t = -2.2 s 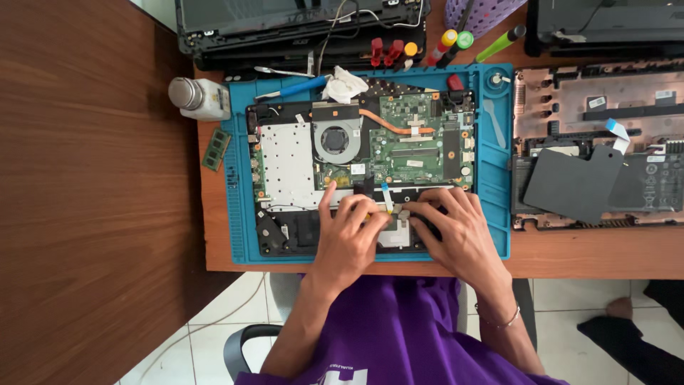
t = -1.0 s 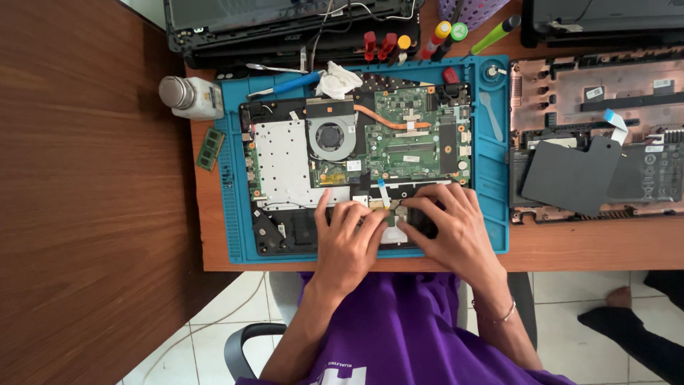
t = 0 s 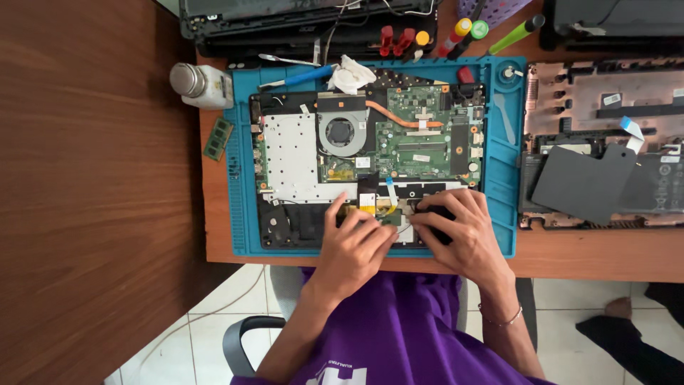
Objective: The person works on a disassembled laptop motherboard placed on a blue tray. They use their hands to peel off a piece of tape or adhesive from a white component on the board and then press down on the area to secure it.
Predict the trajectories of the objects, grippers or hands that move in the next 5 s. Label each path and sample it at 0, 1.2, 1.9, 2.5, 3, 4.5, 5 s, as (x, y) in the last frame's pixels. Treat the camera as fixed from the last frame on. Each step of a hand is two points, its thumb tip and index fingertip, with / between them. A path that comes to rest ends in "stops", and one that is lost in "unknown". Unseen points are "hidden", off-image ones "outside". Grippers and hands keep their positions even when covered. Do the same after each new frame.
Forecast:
thin black wire: (404, 228) (409, 228) (408, 228) (406, 230) (405, 230) (401, 229) (392, 216)
left hand: (396, 236)/(393, 228) (404, 219)/(404, 206) (405, 214)/(406, 205) (404, 209)/(404, 205) (401, 204)/(400, 204) (399, 241)/(389, 234) (375, 230)/(373, 226)

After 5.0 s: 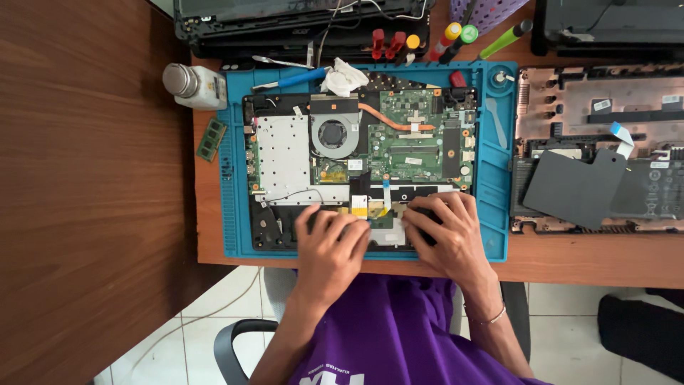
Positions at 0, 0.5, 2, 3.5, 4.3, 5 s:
white ribbon cable with blue tips: (387, 199) (387, 199) (388, 206) (385, 207) (381, 213) (389, 210)
left hand: (367, 230)/(366, 226) (373, 252)/(360, 233) (365, 224)/(366, 215) (360, 237)/(363, 230) (354, 236)/(373, 220) (363, 228)/(387, 212)
right hand: (408, 224)/(405, 213) (400, 216)/(401, 210) (398, 211)/(389, 201) (392, 205)/(389, 199) (393, 202)/(390, 196) (399, 203)/(394, 191)

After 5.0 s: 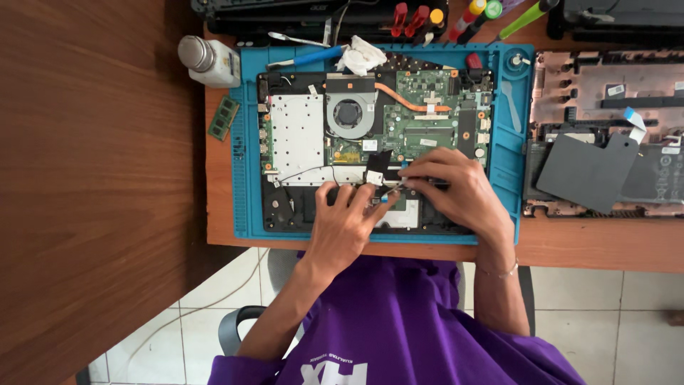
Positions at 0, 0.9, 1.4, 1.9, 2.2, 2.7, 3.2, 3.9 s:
left hand: (370, 209)/(395, 193) (364, 205)/(388, 190) (373, 200)/(391, 190) (379, 201)/(392, 190) (379, 198)/(394, 187) stops
right hand: (409, 182)/(403, 169) (422, 198)/(417, 185) (418, 198)/(415, 184) (419, 183)/(422, 175) (418, 192)/(427, 190) (413, 204)/(415, 193) (419, 205)/(414, 191) (417, 208)/(405, 188)

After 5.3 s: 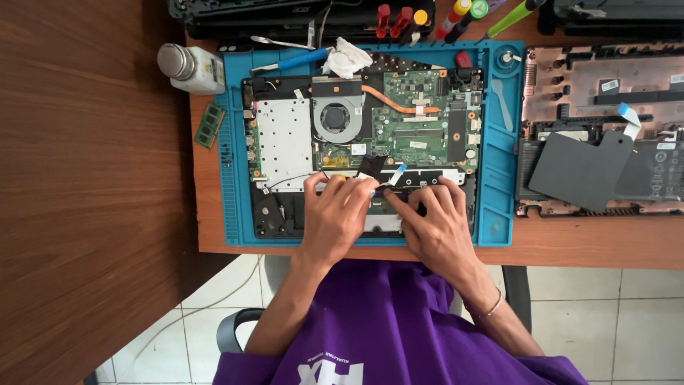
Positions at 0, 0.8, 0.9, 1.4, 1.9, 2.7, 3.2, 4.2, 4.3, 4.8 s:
thin black wire: (382, 188) (380, 189) (380, 189) (381, 191) (381, 191) (384, 191) (379, 189) (367, 193) (367, 192) (359, 192)
left hand: (369, 191)/(373, 180) (373, 193)/(374, 182) (373, 194)/(374, 183) (364, 197)/(374, 183) (361, 196)/(373, 181) (366, 199)/(374, 190) (357, 201)/(369, 191) (353, 197)/(353, 189) (354, 198)/(352, 191) (334, 199)/(343, 191)
right hand: (406, 217)/(386, 191) (399, 220)/(384, 192) (397, 220)/(382, 192) (397, 221)/(384, 191) (399, 220)/(385, 193) (402, 219)/(388, 193) (403, 213)/(387, 190) (389, 212)/(377, 197) (389, 209)/(377, 195) (382, 203)/(373, 189)

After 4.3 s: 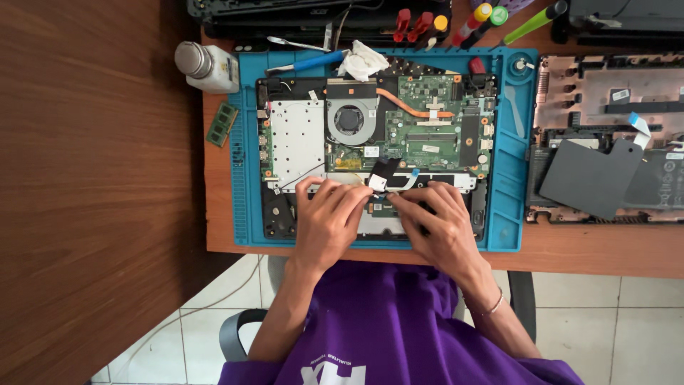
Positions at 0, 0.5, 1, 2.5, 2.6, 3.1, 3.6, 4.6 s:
left hand: (368, 197)/(368, 191) (348, 198)/(358, 191) (344, 196)/(355, 193) (368, 203)/(378, 191) (370, 202)/(379, 193) (370, 198)/(379, 191) (372, 194)/(380, 192) (359, 201)/(372, 193)
right hand: (402, 210)/(392, 195) (396, 204)/(388, 189) (394, 196)/(388, 185) (433, 211)/(423, 196) (435, 214)/(423, 201) (411, 245)/(398, 238) (419, 223)/(404, 192) (417, 214)/(399, 192)

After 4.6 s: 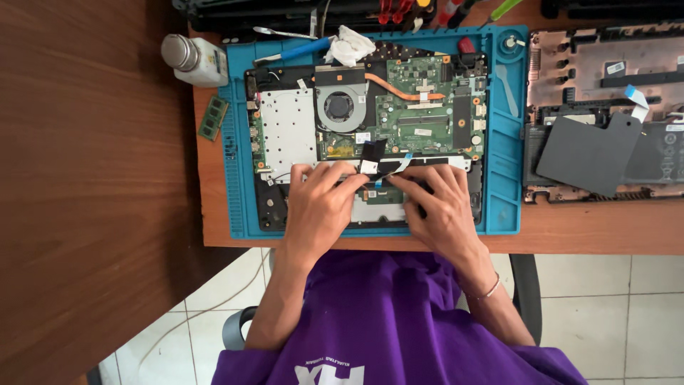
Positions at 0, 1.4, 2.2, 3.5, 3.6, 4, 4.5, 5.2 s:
left hand: (352, 188)/(364, 179) (358, 182)/(360, 176) (351, 183)/(362, 176) (366, 175)/(367, 169) (364, 181)/(368, 174) (352, 189)/(362, 179) (353, 190)/(360, 182) (348, 193)/(358, 183)
right hand: (411, 198)/(392, 177) (420, 203)/(405, 169) (423, 198)/(413, 156) (421, 197)/(409, 153) (418, 197)/(407, 150) (418, 204)/(416, 154) (417, 203)/(404, 156) (412, 202)/(408, 155)

